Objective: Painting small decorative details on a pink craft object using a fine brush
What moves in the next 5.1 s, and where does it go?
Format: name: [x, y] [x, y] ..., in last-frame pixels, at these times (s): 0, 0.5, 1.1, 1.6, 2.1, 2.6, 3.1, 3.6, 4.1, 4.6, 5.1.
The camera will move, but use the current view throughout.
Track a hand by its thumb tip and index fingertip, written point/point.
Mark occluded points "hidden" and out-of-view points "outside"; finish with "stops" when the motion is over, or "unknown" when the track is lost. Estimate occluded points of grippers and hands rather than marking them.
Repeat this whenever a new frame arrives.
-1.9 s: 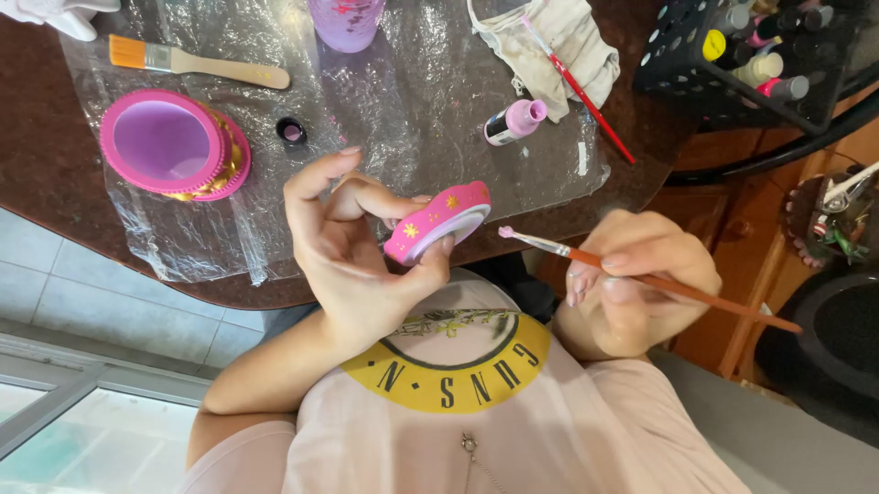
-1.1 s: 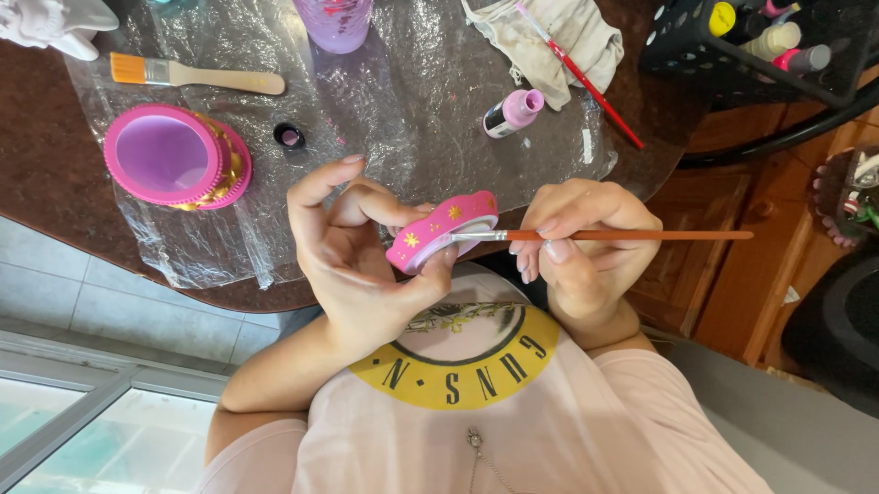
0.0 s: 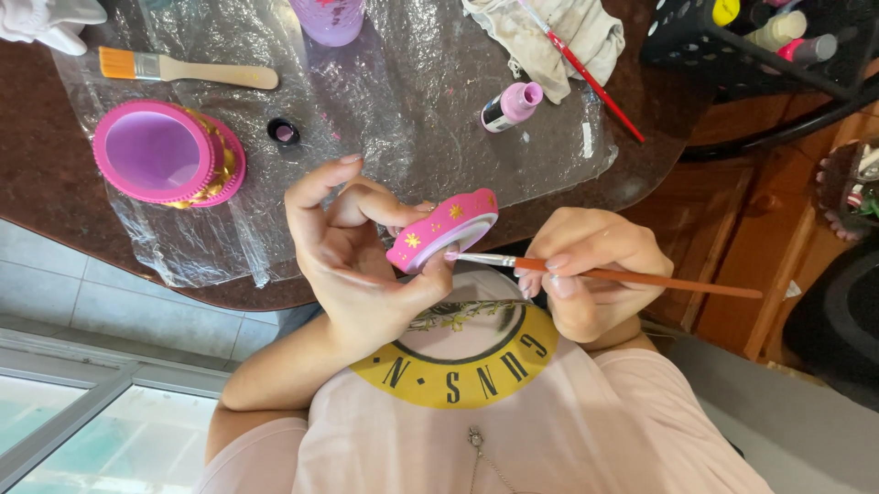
fine paintbrush with orange-brown handle: [604, 274] [592, 264] [592, 259] [600, 253] [606, 252] [598, 260] [600, 257] [605, 254] [595, 262] [601, 257] [605, 254]
right hand: [553, 265]/[556, 269] [537, 258]/[539, 261] [548, 253]/[552, 254] [558, 247]/[559, 247] [568, 244]/[570, 244] [558, 254]/[559, 253] [562, 249]/[564, 250] [565, 248]/[569, 246] [562, 254]/[563, 254] [563, 253]/[566, 250] [567, 248]/[571, 246]

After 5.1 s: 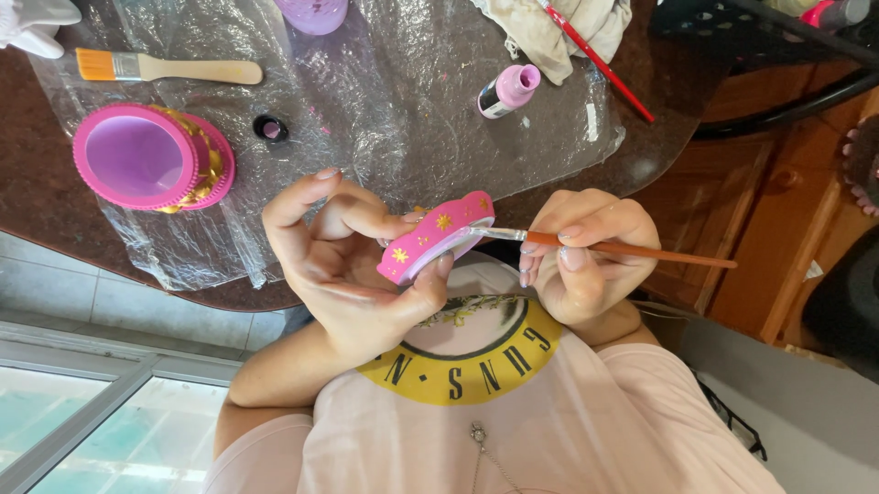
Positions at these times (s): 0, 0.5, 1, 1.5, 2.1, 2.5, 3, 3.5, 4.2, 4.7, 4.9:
pink lid with gold stars: [437, 235] [429, 229] [427, 232] [438, 250] [438, 248] [439, 244] [431, 234] [428, 254] stops
fine paintbrush with orange-brown handle: [603, 247] [633, 262] [612, 315] [620, 312] [621, 308] [625, 292] [605, 337] [578, 350] [584, 340] [592, 335] [598, 333]
left hand: [436, 251]/[330, 186] [428, 245]/[318, 176] [419, 249]/[304, 195] [436, 262]/[314, 248] [431, 259]/[312, 224] [437, 258]/[317, 214] [437, 238]/[331, 171] [440, 261]/[361, 147] [438, 268]/[369, 156] [430, 267]/[367, 158] [431, 263]/[367, 159]
right hand: [562, 242]/[567, 240] [622, 257]/[625, 253] [562, 298]/[569, 286] [561, 302]/[565, 291] [567, 293]/[568, 282] [569, 273]/[574, 263] [543, 310]/[570, 312] [510, 328]/[531, 331] [508, 313]/[531, 318] [518, 309]/[541, 314] [523, 306]/[548, 312]

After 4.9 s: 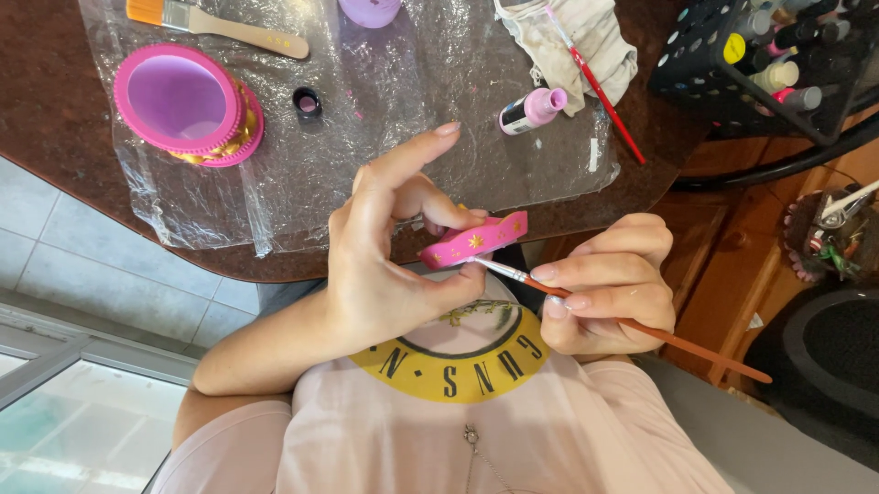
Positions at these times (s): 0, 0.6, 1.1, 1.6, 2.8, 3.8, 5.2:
fine paintbrush with orange-brown handle: [622, 320] [635, 310] [672, 327] [589, 335] [606, 330] [614, 323] [638, 320]
left hand: [464, 248]/[442, 136] [487, 248]/[449, 133] [478, 249]/[437, 116] [481, 250]/[435, 116] [474, 248]/[435, 120] [480, 244]/[437, 126] [472, 245]/[425, 128]
right hand: [555, 292]/[576, 300] [576, 288]/[593, 294] [643, 303]/[658, 309] [539, 305]/[564, 311] [558, 303]/[584, 309] [562, 292]/[587, 297] [586, 283]/[608, 291]

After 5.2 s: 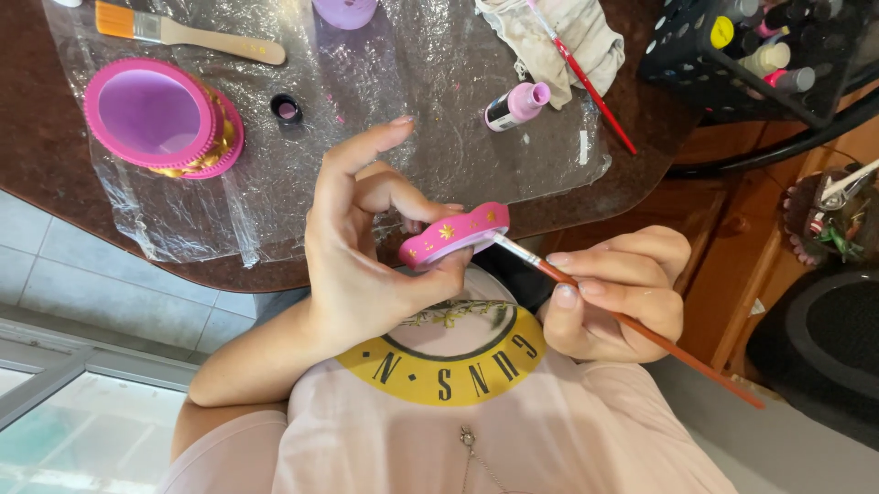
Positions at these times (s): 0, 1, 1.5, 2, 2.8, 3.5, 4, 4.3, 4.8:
pink lid with gold stars: [456, 235] [456, 219] [452, 220] [455, 219] [453, 211] [454, 216] [465, 222] [459, 222] [489, 321]
fine paintbrush with orange-brown handle: [625, 318] [615, 366] [620, 344] [599, 358] [567, 378] [665, 259] [687, 262] [608, 210] [550, 260]
left hand: [457, 246]/[402, 129] [471, 233]/[414, 163] [447, 219]/[412, 167] [454, 228]/[421, 171] [468, 241]/[433, 174] [441, 213]/[423, 172] [464, 225]/[392, 137] [454, 231]/[382, 118] [475, 412]/[488, 440]
right hand: [572, 281]/[595, 289] [546, 316]/[574, 327] [542, 285]/[567, 293] [525, 311]/[554, 316] [499, 312]/[513, 314] [580, 224]/[600, 237] [633, 241]/[650, 245] [546, 245]/[588, 180] [542, 276]/[538, 271]

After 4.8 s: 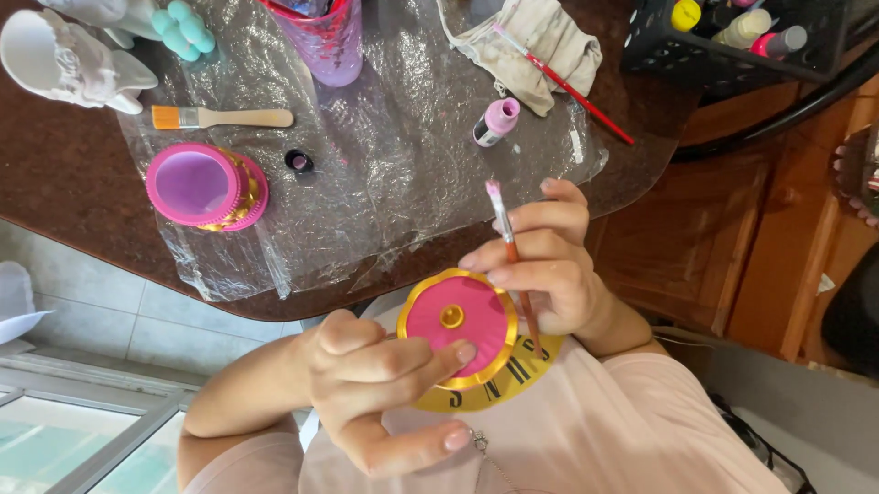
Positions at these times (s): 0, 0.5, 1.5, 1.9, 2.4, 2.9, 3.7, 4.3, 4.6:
pink lid with gold stars: [456, 328] [452, 324] [429, 239] [429, 225] [430, 233] [435, 235] [435, 247] stops
fine paintbrush with orange-brown handle: [515, 266] [503, 288] [669, 238] [638, 199] [590, 208] [583, 202] [515, 320] stops
left hand: [447, 412]/[451, 435] [429, 406]/[435, 436] [429, 244]/[348, 142] [427, 231]/[372, 171] [430, 239]/[373, 185] [436, 240]/[378, 185] [439, 261]/[368, 196] stops
right hand: [508, 282]/[506, 278] [482, 301]/[491, 289] [635, 246]/[679, 224] [584, 171]/[576, 161] [555, 173]/[548, 164] [551, 169]/[547, 158] [501, 319]/[509, 310] stops

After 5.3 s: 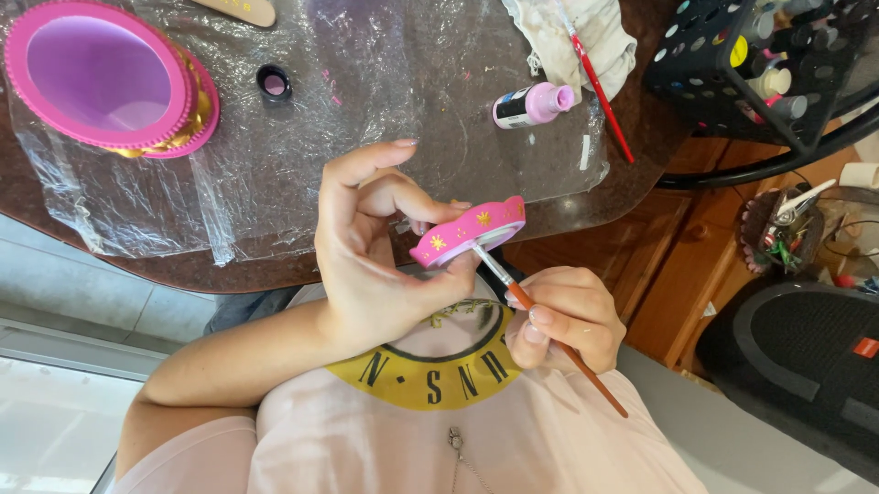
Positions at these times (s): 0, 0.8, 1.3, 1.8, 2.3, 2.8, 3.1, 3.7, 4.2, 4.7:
fine paintbrush with orange-brown handle: [551, 331] [572, 334] [565, 331] [573, 331] [583, 327] [594, 322] [618, 333] [664, 382] [605, 396] [625, 387]
left hand: [468, 242]/[405, 154] [478, 246]/[402, 153] [471, 253]/[404, 166] [477, 251]/[407, 172] [472, 254]/[402, 172] [471, 251]/[396, 168] [470, 242]/[393, 173] [462, 255]/[405, 211] [481, 269]/[408, 211] [460, 245]/[405, 214]
right hand: [537, 326]/[538, 315] [568, 333]/[566, 322] [561, 329]/[555, 319] [565, 325]/[560, 315] [576, 321]/[570, 312] [590, 319]/[584, 308] [597, 323]/[596, 313] [587, 338]/[586, 317] [553, 357]/[552, 340] [571, 349]/[570, 327]

